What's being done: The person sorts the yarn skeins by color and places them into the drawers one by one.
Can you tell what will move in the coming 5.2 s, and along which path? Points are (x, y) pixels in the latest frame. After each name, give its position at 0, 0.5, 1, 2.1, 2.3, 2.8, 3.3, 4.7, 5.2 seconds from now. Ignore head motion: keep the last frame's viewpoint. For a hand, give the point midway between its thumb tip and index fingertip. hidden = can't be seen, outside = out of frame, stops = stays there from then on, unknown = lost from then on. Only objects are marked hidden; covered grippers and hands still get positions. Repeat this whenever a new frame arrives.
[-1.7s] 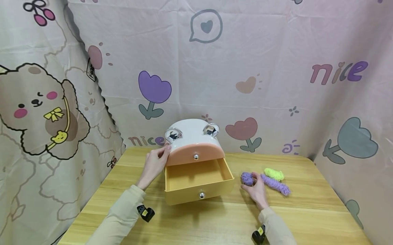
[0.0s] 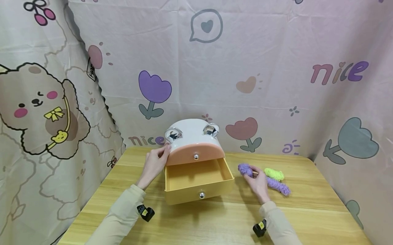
small purple yarn ball: (245, 169) (242, 163) (232, 158) (197, 165) (194, 166) (184, 181) stops
right hand: (245, 172) (240, 165) (231, 161) (195, 168) (193, 168) (195, 169) (202, 167) (272, 176) (282, 181)

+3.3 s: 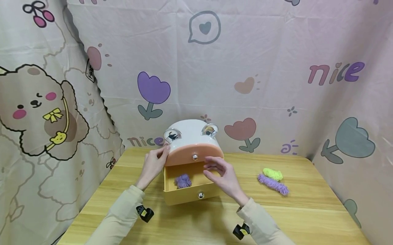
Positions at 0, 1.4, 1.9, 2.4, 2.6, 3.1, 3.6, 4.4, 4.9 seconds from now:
long purple yarn skein: (273, 184) (273, 184) (273, 184) (274, 184) (274, 184) (273, 184) (272, 183) (270, 173) (263, 166)
right hand: (201, 167) (270, 176) (281, 181) (282, 186) (280, 188) (279, 190) (279, 189) (275, 176) (270, 171)

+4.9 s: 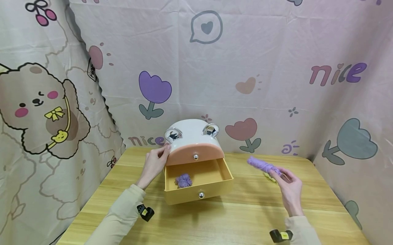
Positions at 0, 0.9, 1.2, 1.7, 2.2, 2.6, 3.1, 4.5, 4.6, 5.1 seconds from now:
long purple yarn skein: (264, 166) (240, 164) (231, 165) (221, 166) (217, 178) (215, 177) (214, 178) (208, 180) stops
right hand: (270, 171) (247, 170) (238, 170) (228, 170) (226, 169) (224, 173) (223, 174) (230, 176) (231, 178) (221, 190)

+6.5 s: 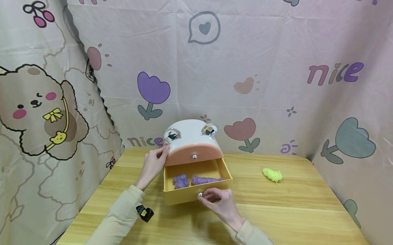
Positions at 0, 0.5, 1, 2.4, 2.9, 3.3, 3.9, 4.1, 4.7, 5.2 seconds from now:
yellow drawer with silver knob: (197, 184) (197, 184) (197, 183) (194, 172) stops
right hand: (197, 201) (196, 200) (195, 198) (190, 177) (190, 175) (190, 174) (192, 181) (192, 187) stops

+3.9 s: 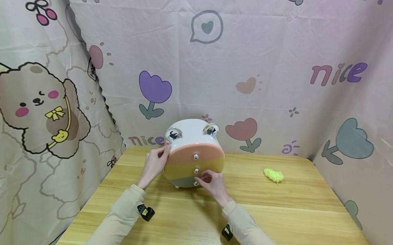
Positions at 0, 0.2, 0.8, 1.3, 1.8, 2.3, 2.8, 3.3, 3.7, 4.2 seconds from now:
gray-green drawer with silver knob: (193, 182) (193, 182) (193, 182) (194, 182) (193, 182) (194, 184) (196, 186) (196, 188) stops
right hand: (193, 180) (193, 186) (191, 187) (191, 187) (191, 187) (192, 191) (193, 197) (194, 201) (194, 204) (194, 206)

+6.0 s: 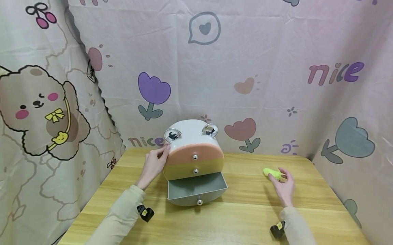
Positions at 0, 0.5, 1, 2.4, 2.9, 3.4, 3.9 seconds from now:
neon yellow-green yarn skein: (273, 174) (273, 175) (273, 174) (266, 170) (260, 163) (251, 159) (236, 161)
right hand: (272, 173) (275, 175) (274, 175) (266, 174) (261, 166) (251, 162) (236, 165)

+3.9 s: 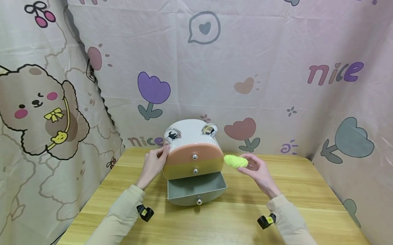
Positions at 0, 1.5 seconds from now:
neon yellow-green yarn skein: (236, 161) (201, 187)
right hand: (236, 165) (205, 179)

